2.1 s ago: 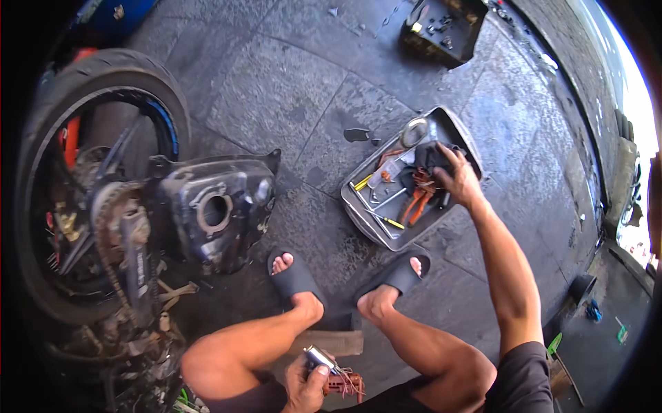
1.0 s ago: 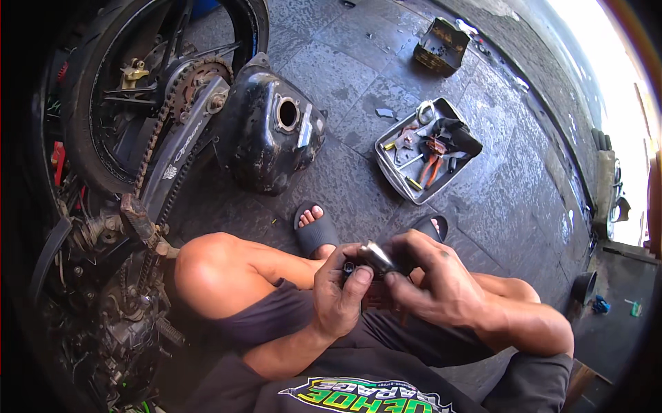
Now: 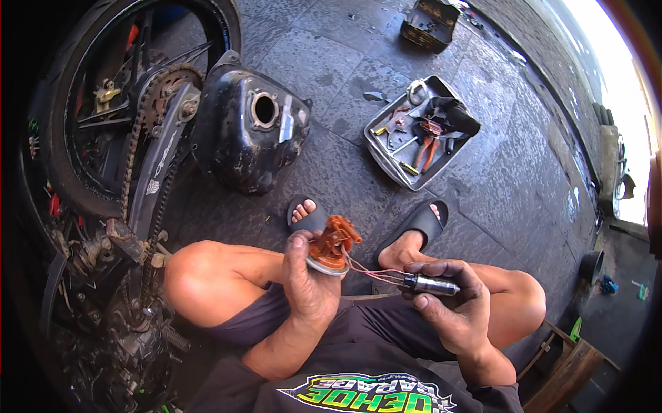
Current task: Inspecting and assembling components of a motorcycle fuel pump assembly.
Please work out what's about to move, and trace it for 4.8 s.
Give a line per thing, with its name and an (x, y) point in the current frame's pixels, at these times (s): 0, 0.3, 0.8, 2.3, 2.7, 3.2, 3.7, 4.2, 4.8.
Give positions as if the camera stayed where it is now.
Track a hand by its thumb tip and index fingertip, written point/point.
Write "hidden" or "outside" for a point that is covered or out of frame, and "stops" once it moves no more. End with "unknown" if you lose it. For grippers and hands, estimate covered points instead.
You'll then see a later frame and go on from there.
orange fuel pump housing with round flange and wires: (331, 248) (327, 249) (330, 250) (387, 276) (417, 334) (404, 242) hidden hidden hidden
silver cylindrical pump motor with black connector: (432, 286) (416, 303) (407, 314) hidden hidden hidden hidden hidden hidden
left hand: (296, 237)/(311, 235) (286, 243)/(302, 237) (287, 237)/(309, 237) (362, 282)/(385, 255) (394, 375)/(430, 287) (415, 222)/(411, 233) (427, 78)/(419, 102) (430, 30)/(439, 57) (532, 14)/(536, 50)
right hand: (417, 299)/(425, 269) (432, 298)/(430, 278) (406, 304)/(380, 290) (439, 315)/(434, 302) (488, 368)/(492, 344) (469, 261)/(470, 240) (436, 190)/(426, 169) (456, 129)/(427, 101) (457, 141)/(462, 132)

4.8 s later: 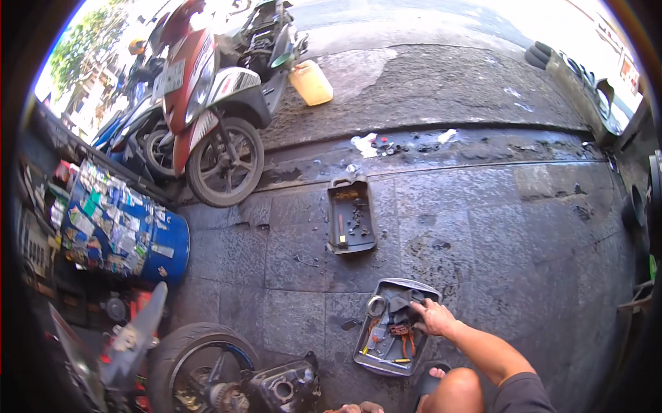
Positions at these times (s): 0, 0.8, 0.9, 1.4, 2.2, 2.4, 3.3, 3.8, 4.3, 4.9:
small silver-white cylindrical part: hidden (582, 140) (582, 140) (582, 140) (577, 144) (581, 144) (616, 146) (610, 114) hidden hidden
right hand: (415, 323)/(418, 306) (615, 314)/(611, 320) (623, 289)/(620, 293) (623, 214)/(622, 217) (573, 153)/(575, 158) (579, 155)/(580, 160) (620, 161)/(619, 163) (612, 132)/(612, 136) unknown

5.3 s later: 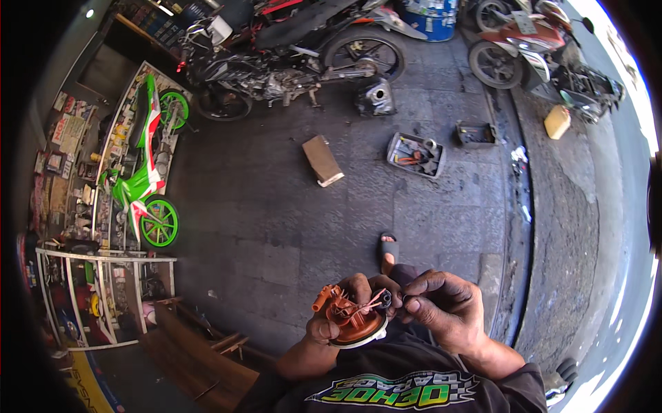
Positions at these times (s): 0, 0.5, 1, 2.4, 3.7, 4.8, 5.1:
orange fuel pump housing with round flange and wires: (351, 318) (132, 216) (120, 144) (266, 39) (301, 38) (283, 38) (292, 57)
silver cylindrical pump motor with black connector: (384, 298) hidden hidden (288, 31) (367, 28) hidden hidden
left hand: (322, 332)/(366, 303) (118, 229)/(144, 238) (110, 145)/(127, 150) (261, 42)/(277, 38) (287, 29)/(311, 38) (268, 30)/(292, 43) (283, 46)/(291, 54)
right hand: (412, 303)/(406, 295) (251, 253)/(236, 184) (243, 193)/(245, 183) (295, 33)/(297, 30) (354, 35)/(363, 24) (307, 65)/(308, 52) (305, 58)/(309, 48)

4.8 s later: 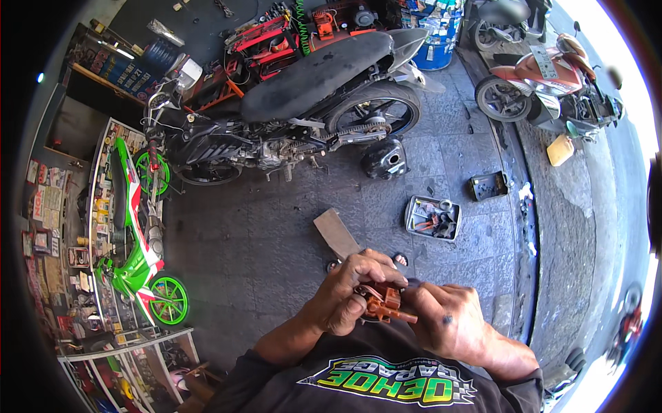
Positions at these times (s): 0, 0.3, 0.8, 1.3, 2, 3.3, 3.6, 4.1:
orange fuel pump housing with round flange and wires: (382, 304) (382, 297) (369, 290) (375, 285) (362, 274) (372, 261) (382, 271) (403, 303)
silver cylindrical pump motor with black connector: hidden hidden (441, 304) (440, 290) (402, 279) (399, 268) (399, 283) (411, 304)
left hand: (363, 307)/(381, 280) (359, 269)/(369, 274) (344, 251)/(356, 258) (353, 242)/(365, 245) (345, 233)/(360, 246) (345, 223)/(350, 208) (354, 237)/(345, 195) (403, 293)/(407, 240)
right hand: (408, 317)/(412, 306) (405, 309)/(405, 285) (433, 317)/(433, 290) (428, 304)/(433, 270) (394, 298)/(409, 264) (391, 286)/(407, 256) (392, 303)/(409, 275) (403, 318)/(410, 288)

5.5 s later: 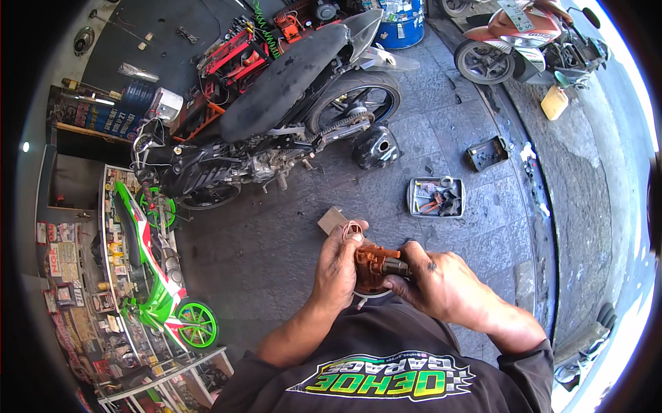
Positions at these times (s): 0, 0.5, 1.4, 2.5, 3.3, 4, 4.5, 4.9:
orange fuel pump housing with round flange and wires: (371, 268) (395, 272) (364, 196) (370, 203) (365, 198) stops
silver cylindrical pump motor with black connector: (395, 266) (416, 269) (377, 205) stops
orange pump cover with black float arm: hidden hidden hidden (436, 198) (412, 203) (393, 212) (389, 209) (386, 209)
left hand: (355, 233)/(364, 224) (376, 235)/(380, 224) (380, 182)/(379, 187) (372, 193)/(374, 202) (364, 181)/(369, 193) stops
right hand: (390, 283)/(412, 264) (405, 280)/(425, 273) (368, 197)/(382, 212) (450, 196)/(455, 191) (403, 206)/(414, 194) (384, 213)/(395, 207) (388, 210)/(398, 200) (387, 208)/(395, 202)

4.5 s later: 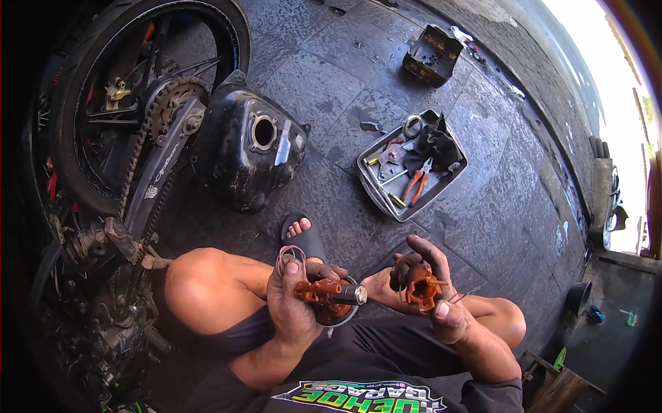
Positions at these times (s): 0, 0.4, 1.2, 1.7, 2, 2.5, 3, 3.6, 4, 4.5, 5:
orange fuel pump housing with round flange and wires: (326, 297) (328, 296) (330, 308) (346, 300) (347, 299) (352, 313) (362, 315) (341, 295) (343, 300) (354, 296) (340, 315)
orange pump cover with black float arm: (423, 290) (405, 288) (396, 297) (378, 294) (382, 298) (378, 318) (383, 319) (345, 290) (337, 290) (354, 287) (318, 287)
left hand: (290, 260)/(315, 265) (291, 260)/(312, 259) (304, 294)/(311, 286) (322, 270)/(332, 275) (328, 260)/(337, 269) (337, 289)/(341, 285) (352, 284)/(356, 289) (323, 263)/(348, 269) (341, 279)/(347, 272) (344, 310)/(355, 259) (314, 311)/(365, 278)
right hand: (442, 306)/(409, 235) (424, 295)/(400, 245) (401, 308)/(398, 249) (383, 309)/(392, 259) (380, 326)/(392, 280) (374, 344)/(390, 304) (375, 344)/(383, 278) (387, 312)/(379, 268) (366, 319)/(365, 293) (374, 325)/(370, 310) (402, 314)/(398, 275)

